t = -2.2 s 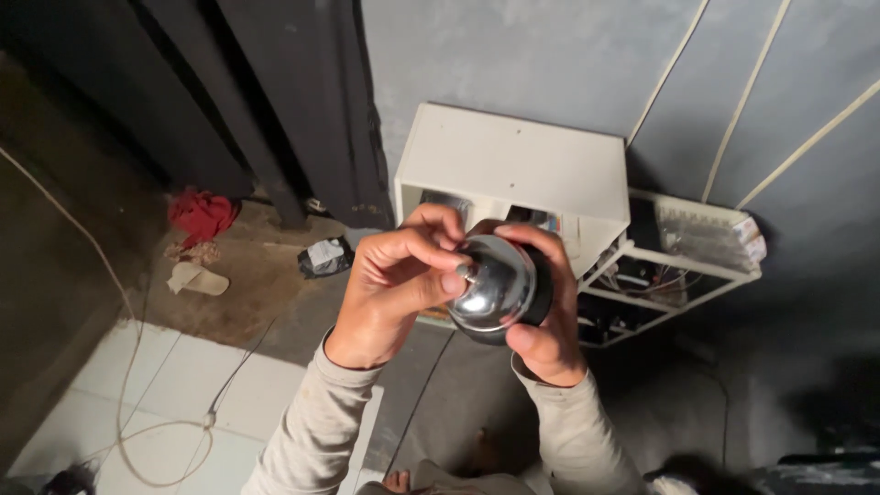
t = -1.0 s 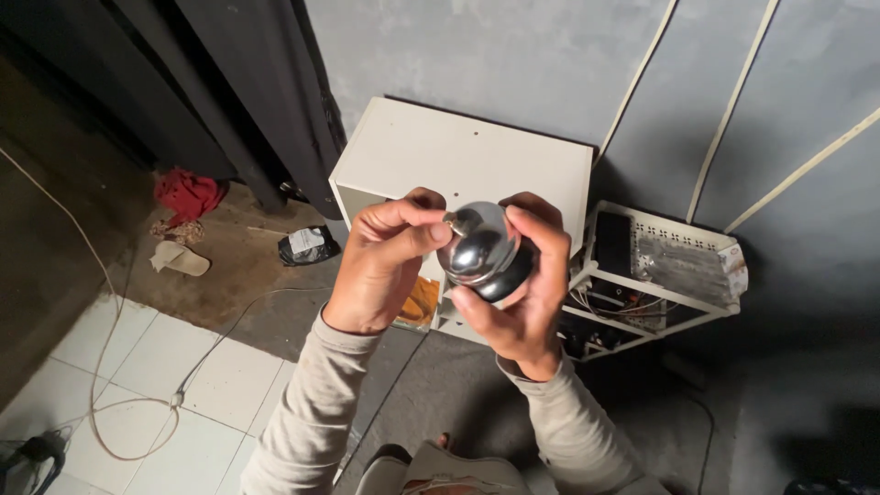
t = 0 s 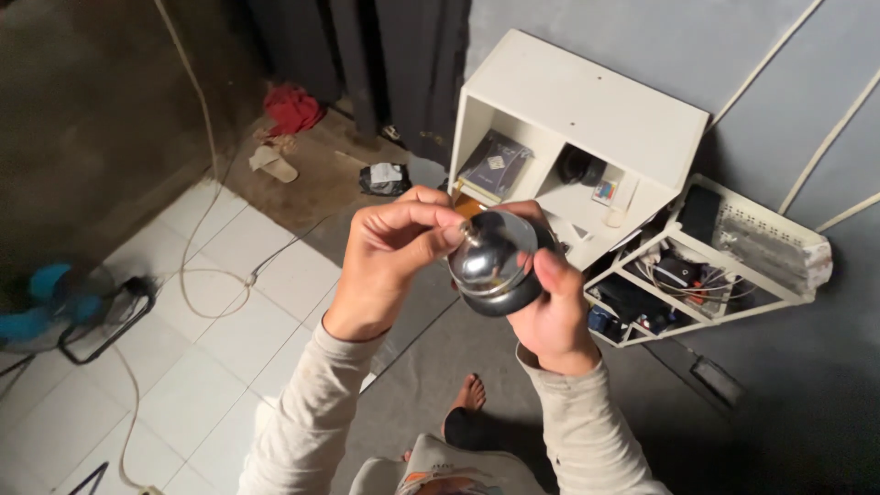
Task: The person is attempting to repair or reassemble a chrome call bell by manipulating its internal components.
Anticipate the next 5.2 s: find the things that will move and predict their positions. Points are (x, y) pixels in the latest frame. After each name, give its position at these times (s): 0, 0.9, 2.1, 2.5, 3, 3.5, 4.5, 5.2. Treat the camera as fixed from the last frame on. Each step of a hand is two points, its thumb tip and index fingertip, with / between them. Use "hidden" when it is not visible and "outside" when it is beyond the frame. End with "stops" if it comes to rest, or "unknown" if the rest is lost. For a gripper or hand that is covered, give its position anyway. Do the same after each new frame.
chrome call bell with black base: (496, 263) (348, 469) (633, 311) (679, 266) (708, 185) (637, 111) (548, 6) (552, 14)
left hand: (454, 239)/(460, 228) (286, 457)/(285, 434) (568, 286)/(585, 262) (625, 250)/(634, 238) (653, 200)/(653, 179) (593, 134)/(583, 116) (508, 16)/(503, 9) (511, 4)/outside
right hand: (550, 253)/(495, 213) outside/(369, 369) (596, 287)/(594, 367) (640, 264)/(659, 318) (724, 236)/(710, 140) (681, 127)/(628, 75) (519, 50)/outside (536, 34)/(528, 22)

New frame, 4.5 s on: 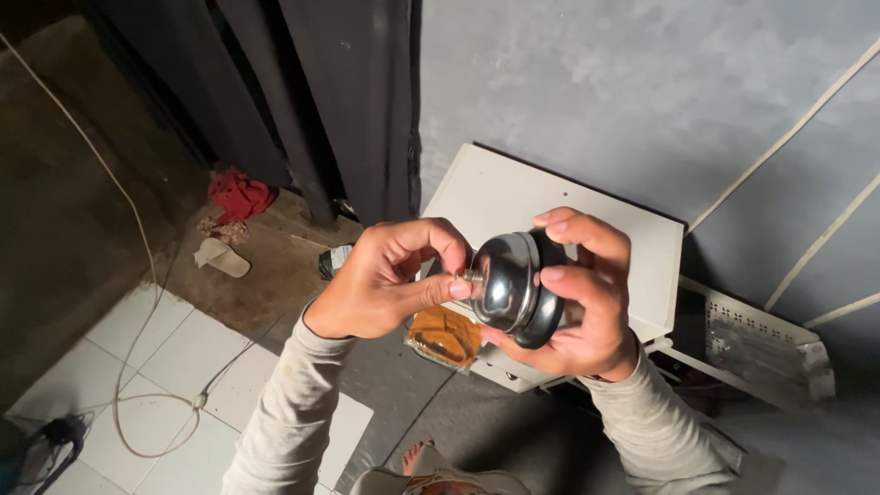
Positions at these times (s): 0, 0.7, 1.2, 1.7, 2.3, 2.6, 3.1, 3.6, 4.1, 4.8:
chrome call bell with black base: (517, 286) (523, 289) (573, 370) outside outside outside outside outside hidden hidden
left hand: (465, 290)/(458, 274) (467, 266)/(479, 254) (523, 333)/(526, 323) outside outside outside outside outside unknown
right hand: (484, 324)/(552, 268) (504, 279)/(493, 335) (530, 441)/(679, 325) outside outside outside unknown

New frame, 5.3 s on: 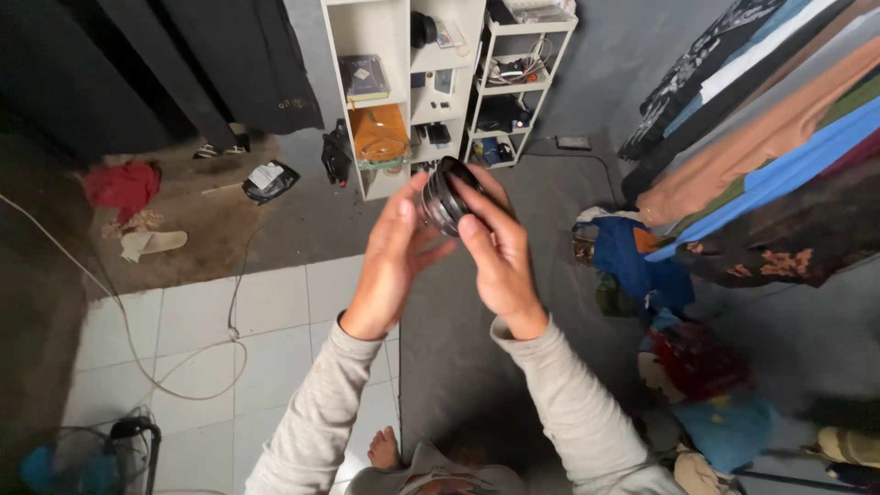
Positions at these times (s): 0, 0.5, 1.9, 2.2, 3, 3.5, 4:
chrome call bell with black base: (450, 197) (363, 170) (419, 49) (427, 47) (434, 11) outside outside
left hand: (405, 203)/(423, 177) (344, 180)/(353, 149) (374, 32)/(425, 27) (379, 37)/(428, 29) (424, 4)/(423, 1) outside outside
right hand: (463, 219)/(454, 179) (368, 194)/(370, 187) (418, 89)/(426, 54) (441, 76)/(450, 29) (441, 17)/outside outside outside

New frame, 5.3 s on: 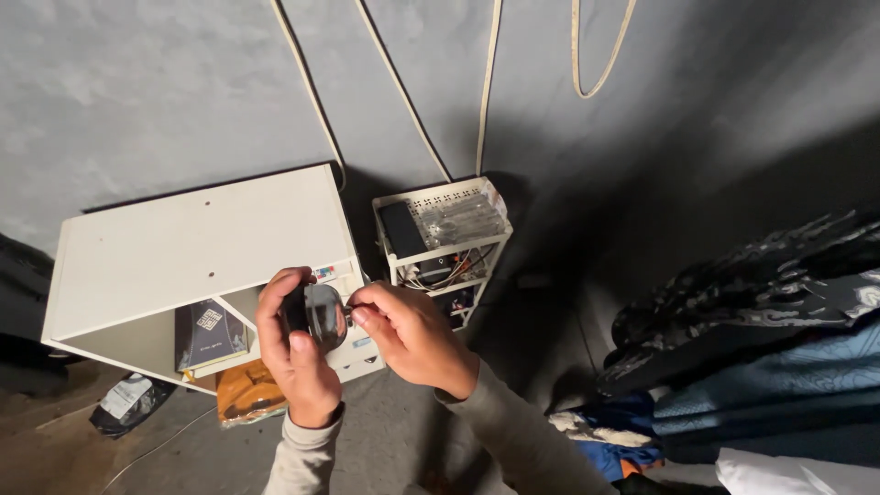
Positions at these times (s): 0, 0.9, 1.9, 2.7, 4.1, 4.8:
chrome call bell with black base: (315, 318) (300, 332) (408, 233) (383, 245) (187, 453) (260, 351)
left hand: (293, 333)/(291, 276) (260, 301)/(305, 282) (405, 227)/(387, 205) (359, 244)/(349, 223) (167, 467)/(145, 423) (208, 360)/(245, 316)
right hand: (355, 313)/(354, 307) (318, 339)/(337, 332) (434, 230)/(440, 236) (409, 236)/(414, 236) (207, 423)/(244, 411) (283, 327)/(295, 325)

